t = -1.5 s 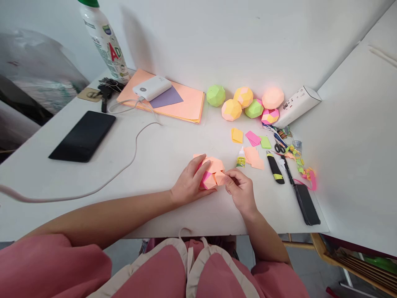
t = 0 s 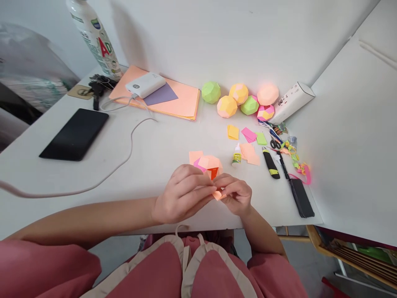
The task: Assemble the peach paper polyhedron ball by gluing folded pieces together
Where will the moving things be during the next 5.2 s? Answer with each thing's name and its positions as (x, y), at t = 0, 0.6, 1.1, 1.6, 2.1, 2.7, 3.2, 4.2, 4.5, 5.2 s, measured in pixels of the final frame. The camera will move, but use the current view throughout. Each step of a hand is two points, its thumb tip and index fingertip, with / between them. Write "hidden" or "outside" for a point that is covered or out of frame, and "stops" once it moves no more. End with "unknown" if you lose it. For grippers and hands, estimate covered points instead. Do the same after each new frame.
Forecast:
peach and pink paper polyhedron ball: (208, 169) (208, 169) (208, 169) (208, 169) (208, 169) (208, 169) (210, 169) (216, 165) (216, 175) (215, 175)
small folded peach paper piece: (217, 195) (214, 202) (212, 199) (215, 197) (214, 191) (217, 182) (227, 170) (243, 160) (236, 169) (232, 177)
left hand: (210, 192)/(216, 191) (204, 198)/(205, 209) (202, 193)/(202, 202) (203, 191)/(207, 199) (205, 191)/(209, 194) (211, 187)/(214, 189) (208, 205)/(215, 156) (220, 181)/(214, 151) (218, 192)/(216, 158) (218, 195)/(216, 158)
right hand: (221, 197)/(223, 199) (218, 204)/(215, 202) (215, 204)/(217, 202) (220, 200)/(224, 202) (221, 202)/(218, 195) (217, 191)/(221, 192) (230, 169)/(228, 177) (248, 160)/(246, 164) (239, 166)/(238, 168) (234, 174)/(233, 178)

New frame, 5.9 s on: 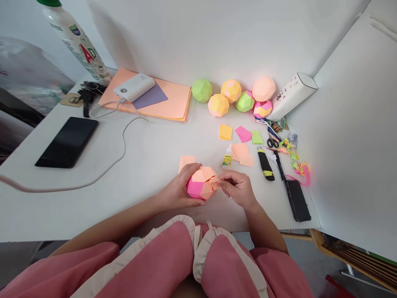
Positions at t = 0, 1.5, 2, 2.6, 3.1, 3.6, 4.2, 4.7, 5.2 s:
small folded peach paper piece: (215, 183) (211, 188) (211, 189) (212, 187) (211, 188) (211, 189) stops
left hand: (204, 203)/(203, 165) (204, 205)/(204, 165) (204, 204)/(204, 167) (206, 192)/(201, 169) (207, 196)/(200, 170) (207, 196)/(201, 170) (207, 201)/(202, 169) (207, 201)/(202, 169) (208, 204)/(203, 169)
right hand: (218, 181)/(218, 184) (214, 185)/(214, 185) (213, 187)/(212, 188) (214, 184)/(213, 191) (215, 183)/(214, 191) (215, 183)/(215, 192) (215, 184)/(213, 191) (214, 184)/(210, 190) (214, 184)/(214, 187)

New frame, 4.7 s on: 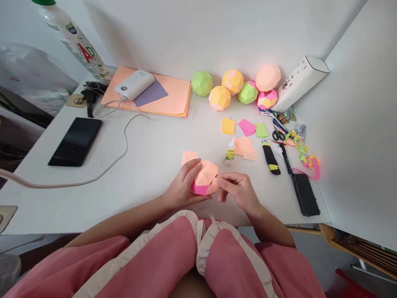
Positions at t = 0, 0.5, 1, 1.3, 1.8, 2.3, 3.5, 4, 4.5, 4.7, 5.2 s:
small folded peach paper piece: (213, 185) (213, 186) (214, 188) (214, 187) (213, 180) (214, 181) (211, 185) (211, 183) (211, 179) (209, 175) (207, 176)
left hand: (211, 196)/(203, 164) (211, 199)/(205, 164) (211, 203)/(205, 165) (211, 203)/(205, 165) (206, 196)/(196, 160) (210, 199)/(202, 165) (207, 202)/(207, 164) (206, 201)/(209, 166) (207, 193)/(213, 174) (203, 189)/(209, 175) (204, 184)/(201, 180)
right hand: (217, 179)/(213, 185) (216, 179)/(217, 182) (220, 181)/(219, 184) (223, 179)/(218, 183) (221, 177)/(222, 176) (221, 178)/(222, 179) (215, 183)/(217, 183) (214, 188)/(217, 191) (213, 188)/(213, 187) (215, 180)/(212, 178) (212, 179)/(209, 180)

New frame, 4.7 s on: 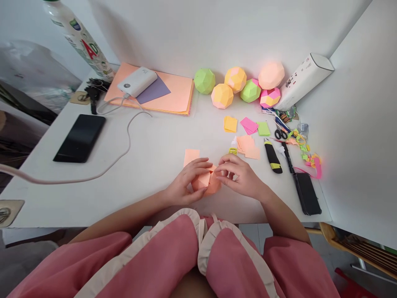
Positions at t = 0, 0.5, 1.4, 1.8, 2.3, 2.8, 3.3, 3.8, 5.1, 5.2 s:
left hand: (205, 186)/(212, 173) (207, 182)/(204, 178) (203, 177)/(209, 171) (201, 178)/(211, 168) (199, 178)/(211, 165) (199, 177)/(213, 165) (200, 178)/(213, 165) (198, 176)/(212, 167) stops
right hand: (217, 177)/(214, 176) (215, 176)/(211, 178) (213, 176)/(213, 176) (209, 176)/(213, 177) (208, 176)/(214, 176) (207, 177)/(212, 176) (206, 176)/(213, 176) (206, 179)/(210, 177) (210, 182)/(204, 183) (210, 183)/(204, 184)

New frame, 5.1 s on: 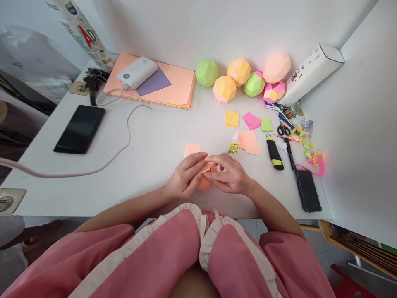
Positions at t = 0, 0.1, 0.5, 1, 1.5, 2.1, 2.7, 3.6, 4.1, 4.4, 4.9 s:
right hand: (211, 176)/(204, 177) (210, 177)/(204, 178) (211, 176)/(204, 177) (211, 177)/(205, 178) (209, 174)/(205, 177) (208, 172)/(206, 175) (208, 170)/(206, 172) (207, 169)/(212, 171) (208, 170)/(210, 171) (207, 172)/(212, 173) (207, 177)/(213, 177)

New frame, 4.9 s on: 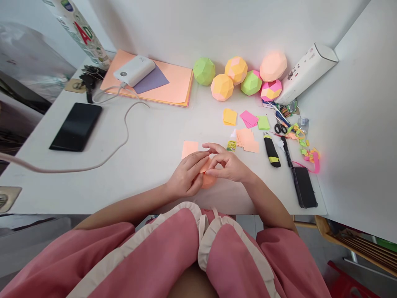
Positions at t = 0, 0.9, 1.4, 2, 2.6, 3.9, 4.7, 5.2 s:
left hand: (201, 172)/(213, 158) (203, 172)/(215, 156) (205, 174)/(216, 158) (213, 196)/(212, 157) (209, 189)/(214, 160) (206, 179)/(217, 161) (201, 172)/(214, 157) (205, 173)/(217, 159)
right hand: (205, 173)/(211, 173) (208, 170)/(210, 166) (213, 166)/(208, 152) (221, 159)/(209, 153) (217, 165)/(210, 155) (215, 161)/(208, 153) stops

